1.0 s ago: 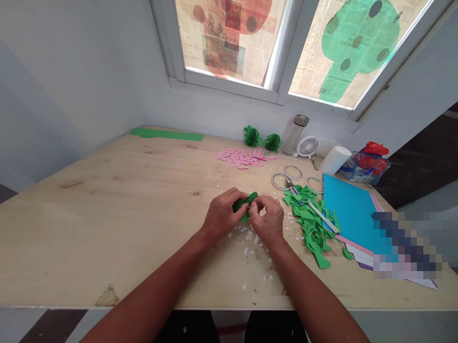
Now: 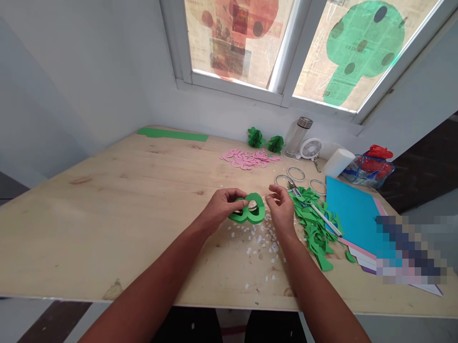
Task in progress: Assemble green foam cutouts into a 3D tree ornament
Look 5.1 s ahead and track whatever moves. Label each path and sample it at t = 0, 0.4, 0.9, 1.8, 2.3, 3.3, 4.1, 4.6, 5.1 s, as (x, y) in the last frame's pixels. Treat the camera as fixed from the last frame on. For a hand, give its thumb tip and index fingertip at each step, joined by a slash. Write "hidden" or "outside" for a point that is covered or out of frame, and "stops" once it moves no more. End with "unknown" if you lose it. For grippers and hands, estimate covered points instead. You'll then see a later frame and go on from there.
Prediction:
green figure-eight foam cutout stack: (248, 209) (247, 208) (246, 209) (257, 203) (257, 200) (260, 193) stops
right hand: (268, 195)/(266, 194) (273, 196)/(266, 203) (268, 193)/(261, 197) (264, 195)/(264, 188) (267, 193)/(270, 184) (255, 202)/(254, 207) (257, 203)/(254, 207) (258, 202)/(256, 207) (256, 202)/(253, 201)

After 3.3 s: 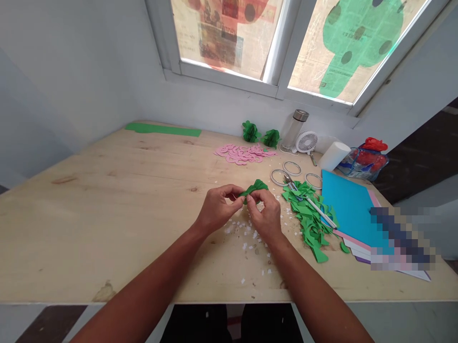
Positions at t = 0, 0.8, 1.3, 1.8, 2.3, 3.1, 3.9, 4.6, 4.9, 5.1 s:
green figure-eight foam cutout stack: (255, 189) (255, 189) (255, 189) (254, 189) (255, 188) (255, 188) (255, 189) (248, 188) stops
left hand: (244, 199)/(247, 197) (245, 200)/(248, 198) (245, 200)/(249, 198) (243, 197)/(246, 196) (243, 199)/(247, 197) (243, 199)/(247, 198) (245, 199)/(248, 199) (240, 190)/(239, 189) (234, 186)/(233, 186) (232, 186)/(231, 185)
right hand: (249, 198)/(248, 202) (252, 198)/(249, 202) (253, 198)/(251, 203) (251, 197)/(248, 196) (252, 196)/(249, 199) (252, 196)/(250, 199) (252, 197)/(250, 201) (264, 193)/(262, 191) (274, 189)/(268, 191) (270, 192)/(268, 189)

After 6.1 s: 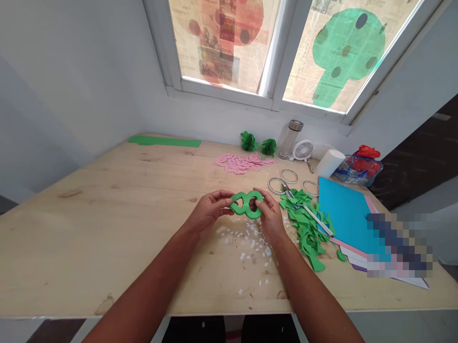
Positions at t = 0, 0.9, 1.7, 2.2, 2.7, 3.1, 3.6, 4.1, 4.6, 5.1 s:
green figure-eight foam cutout stack: (247, 204) (246, 203) (245, 205) (241, 203) (243, 205) (243, 206) (242, 209) stops
right hand: (255, 201)/(255, 190) (256, 200)/(255, 191) (257, 197)/(254, 191) (251, 202)/(250, 189) (251, 201)/(252, 190) (249, 202)/(252, 190) (247, 205)/(249, 196) (249, 205)/(250, 200) (247, 208)/(247, 195) (249, 208)/(247, 193)

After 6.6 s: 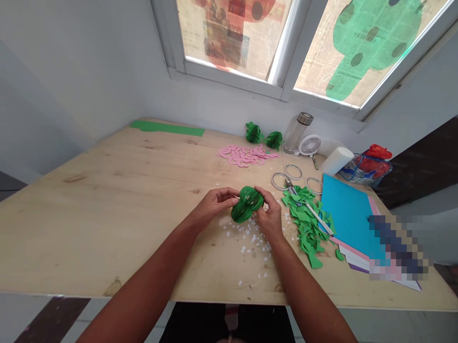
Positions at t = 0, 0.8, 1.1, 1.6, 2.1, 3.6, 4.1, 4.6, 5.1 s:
green figure-eight foam cutout stack: (246, 204) (246, 206) (246, 207) (248, 208) (248, 209) (245, 213) stops
left hand: (241, 201)/(244, 198) (243, 205)/(245, 187) (245, 206)/(247, 192) (242, 204)/(247, 194) (241, 204)/(247, 196) (244, 203)/(245, 200) (245, 203)/(248, 202) (246, 203)/(247, 207) (246, 202)/(249, 203)
right hand: (257, 205)/(254, 188) (257, 206)/(250, 190) (257, 206)/(250, 190) (258, 206)/(251, 191) (257, 205)/(252, 192) (249, 204)/(244, 195) stops

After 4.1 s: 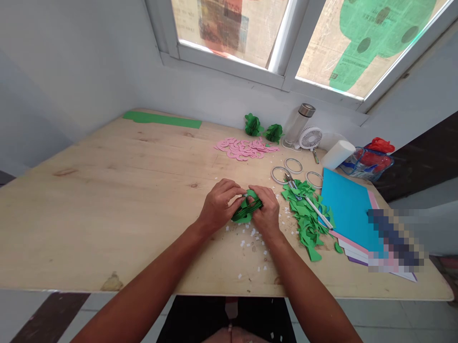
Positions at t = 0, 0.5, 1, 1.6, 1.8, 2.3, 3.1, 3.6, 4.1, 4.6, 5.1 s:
green figure-eight foam cutout stack: (246, 207) (246, 207) (246, 208) (247, 207) (247, 208) (246, 205) (253, 200) (250, 203) stops
left hand: (244, 197)/(248, 197) (245, 197)/(247, 201) (245, 197)/(248, 197) (245, 197)/(249, 197) (243, 196)/(247, 198) (229, 188)/(235, 187) (239, 193)/(241, 195) (246, 202)/(251, 205) (245, 202)/(247, 192) (243, 200)/(245, 196) (242, 200)/(244, 197)
right hand: (251, 197)/(247, 188) (250, 198)/(246, 189) (251, 198)/(247, 189) (250, 197)/(247, 189) (250, 197)/(247, 189) (253, 195)/(251, 188) (261, 193)/(260, 183) (255, 196)/(251, 186) stops

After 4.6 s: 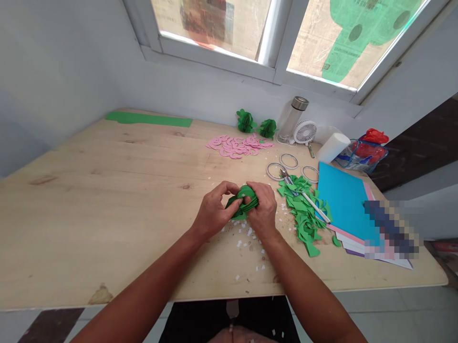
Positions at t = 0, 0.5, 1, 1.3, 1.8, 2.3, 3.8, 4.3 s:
left hand: (237, 199)/(239, 196) (236, 199)/(238, 196) (239, 200)/(240, 195) (238, 199)/(237, 200) (238, 199)/(238, 202) (239, 199)/(240, 199) (238, 201)/(237, 204) (242, 205)/(240, 205)
right hand: (247, 195)/(245, 185) (247, 196)/(243, 184) (244, 197)/(240, 187) (242, 197)/(240, 186) (243, 198)/(238, 187) (245, 196)/(243, 185) (256, 190)/(255, 180) (257, 189)/(256, 180)

